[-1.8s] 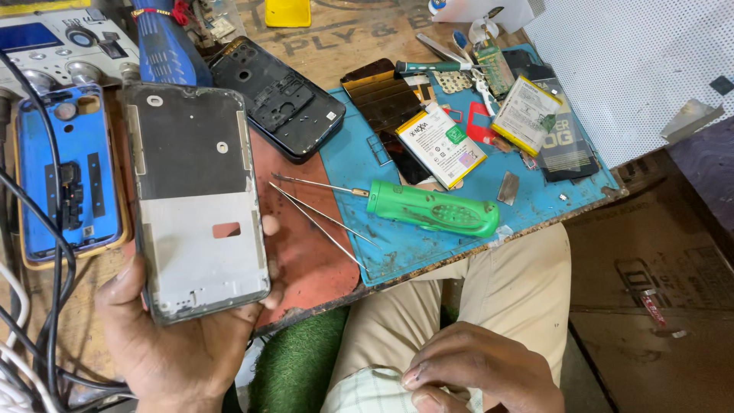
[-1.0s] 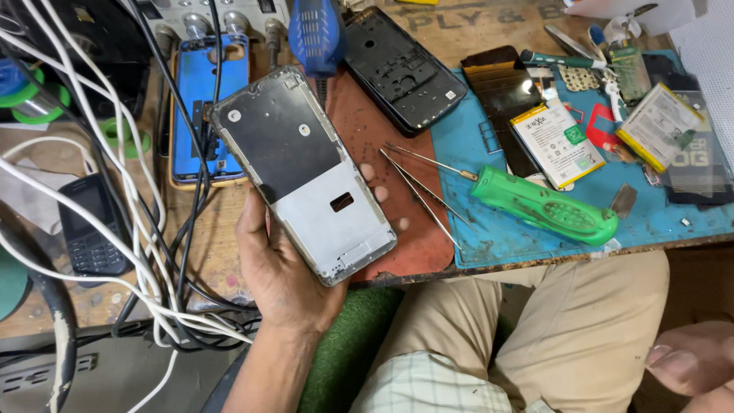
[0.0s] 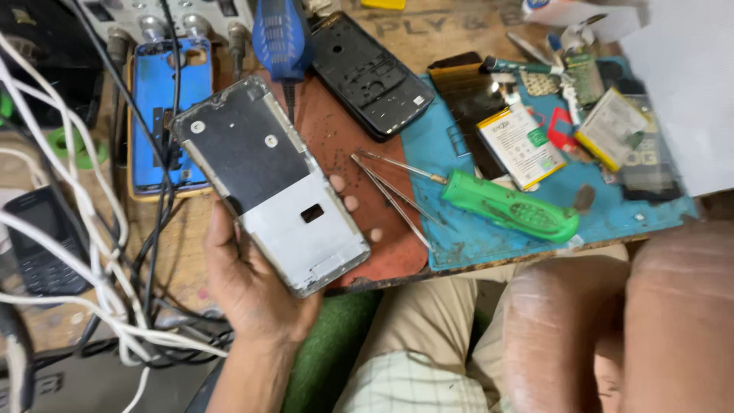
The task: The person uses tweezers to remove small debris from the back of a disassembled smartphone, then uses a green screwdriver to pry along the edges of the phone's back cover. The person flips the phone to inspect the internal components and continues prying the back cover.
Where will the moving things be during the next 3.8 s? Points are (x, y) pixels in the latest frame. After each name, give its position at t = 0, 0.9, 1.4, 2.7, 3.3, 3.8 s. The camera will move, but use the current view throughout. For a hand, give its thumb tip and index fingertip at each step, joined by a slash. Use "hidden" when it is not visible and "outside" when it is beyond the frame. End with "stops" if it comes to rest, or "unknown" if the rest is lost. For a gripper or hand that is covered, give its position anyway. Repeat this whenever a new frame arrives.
black and silver smartphone frame: (272, 189) (264, 190) (283, 221) (287, 237) (291, 235) (296, 237)
green-handled screwdriver: (491, 202) (491, 202) (491, 202) (546, 199) (671, 144) (678, 142)
left hand: (210, 214)/(268, 169) (203, 212)/(282, 163) (218, 229)/(282, 161) (186, 203)/(275, 162) (193, 195)/(273, 157) (199, 198)/(276, 160)
right hand: (532, 391)/(562, 312) (503, 303)/(547, 198) (414, 241)/(432, 207) (539, 225)/(578, 185) (646, 156)/(694, 145) (687, 182)/(725, 155)

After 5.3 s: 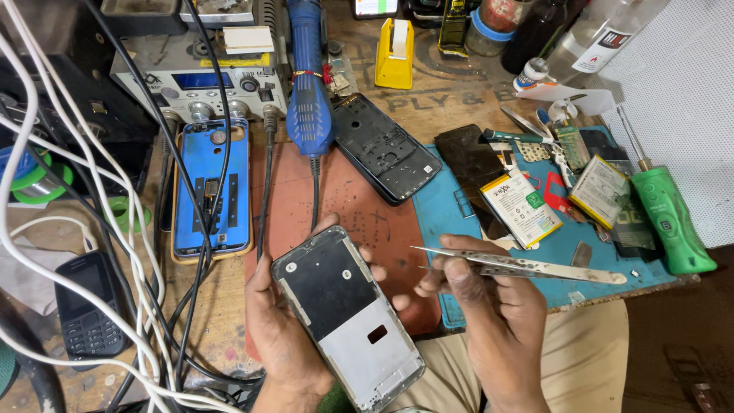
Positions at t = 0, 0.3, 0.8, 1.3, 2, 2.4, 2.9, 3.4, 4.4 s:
black and silver smartphone frame: (347, 318) (355, 322) (343, 312) (341, 313) (344, 315) (347, 315) (349, 318) (360, 324) (360, 327)
metal tweezers: (518, 266) (479, 270) (459, 246) (461, 249) (474, 249) (474, 249) (474, 245) (497, 231) (426, 270)
left hand: (261, 260)/(335, 225) (287, 250)/(376, 257) (263, 250)/(350, 239) (262, 251)/(348, 237) (266, 255)/(347, 238) (270, 259)/(344, 239) (265, 263)/(351, 240) (275, 267)/(362, 243) (283, 260)/(350, 231)
right hand: (456, 268)/(447, 243) (432, 254)/(432, 223) (462, 281)/(451, 258) (485, 274)/(475, 261) (553, 181)/(554, 166) (556, 147)/(559, 135) (496, 271)/(518, 253) (479, 250)/(485, 216) (369, 265)/(389, 243)

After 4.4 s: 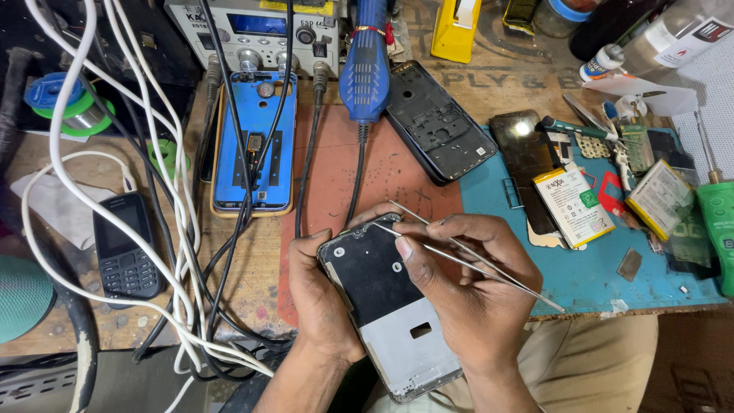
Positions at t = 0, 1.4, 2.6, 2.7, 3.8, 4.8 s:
metal tweezers: (473, 260) (472, 247) (477, 254) (477, 253) (482, 262) (484, 251)
right hand: (410, 247)/(435, 227) (413, 240)/(433, 230) (414, 235)/(438, 231) (417, 235)/(440, 232) (422, 238)/(447, 236) (430, 236)/(453, 233)

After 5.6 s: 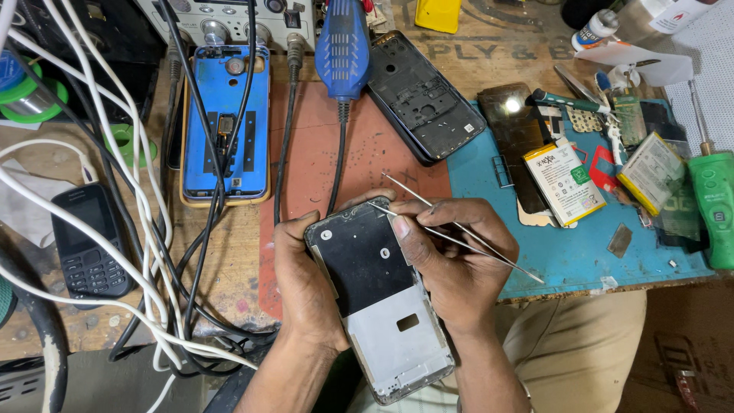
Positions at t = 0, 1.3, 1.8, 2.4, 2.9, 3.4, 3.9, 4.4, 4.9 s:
black and silver smartphone frame: (380, 299) (380, 300) (384, 295) (383, 293) (385, 289) (381, 284) (381, 283) (370, 273) (370, 269)
metal tweezers: (463, 236) (463, 234) (497, 224) (487, 232) (500, 245) (515, 231) (501, 230) (442, 223) (466, 225)
left hand: (312, 214)/(383, 199) (309, 222)/(363, 209) (301, 210)/(397, 196) (314, 214)/(386, 192) (317, 224)/(383, 194) (319, 193)/(392, 185) (315, 190)/(404, 214) (293, 194)/(387, 199) (291, 192)/(382, 198)
right hand: (403, 226)/(427, 218) (406, 219)/(428, 212) (434, 206)/(470, 197) (414, 212)/(454, 203) (427, 223)/(465, 216) (454, 223)/(492, 198) (430, 222)/(456, 193) (477, 246)/(502, 223) (689, 231)/(724, 236)

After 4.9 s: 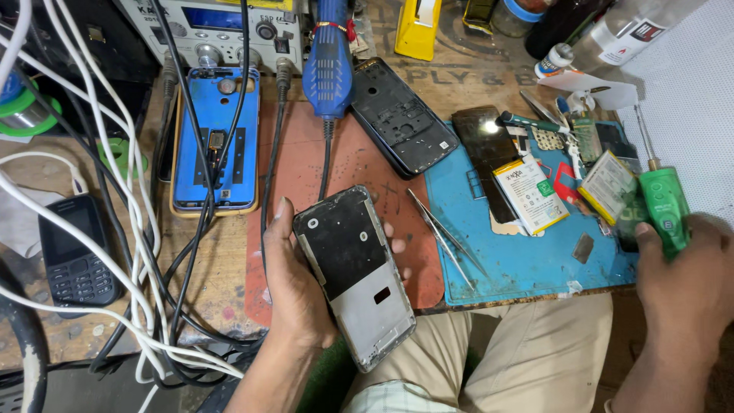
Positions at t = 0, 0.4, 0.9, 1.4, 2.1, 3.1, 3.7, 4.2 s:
black and silver smartphone frame: (354, 278) (354, 275) (350, 267) stops
green-handled screwdriver: (666, 206) (658, 202) (683, 284) (481, 395) (476, 395) (474, 390) (477, 380) (475, 373)
left hand: (280, 205)/(366, 210) (278, 200)/(369, 208) (262, 193)/(372, 204) (248, 207)/(362, 205) (249, 209)/(360, 206) (251, 207)/(363, 204) (254, 197)/(366, 203) (256, 199)/(368, 205)
right hand: (651, 241)/(682, 245) (637, 224)/(683, 226) (668, 293)/(646, 278) (482, 398)/(475, 360) (480, 388)/(470, 360) (456, 380)/(446, 361) (481, 397)/(485, 359) (479, 386)/(482, 351)

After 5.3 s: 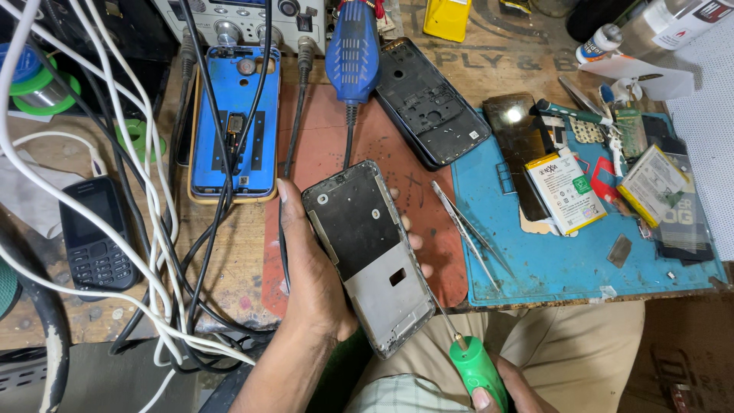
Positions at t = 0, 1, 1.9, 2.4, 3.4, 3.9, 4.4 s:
green-handled screwdriver: (476, 371) (472, 370) (471, 365) (470, 361) (469, 351) (466, 344) (466, 340)
left hand: (271, 188)/(387, 197) (269, 190)/(387, 198) (271, 192)/(386, 199) (274, 194)/(387, 199) (288, 196)/(396, 202) (296, 198)/(399, 201) (295, 199)/(402, 203)
right hand: (480, 389)/(481, 350) (476, 384)/(475, 353) (478, 382)/(476, 351) (478, 377)/(478, 347) (474, 362)/(474, 335) (472, 354)/(474, 331) (472, 348)/(475, 326)

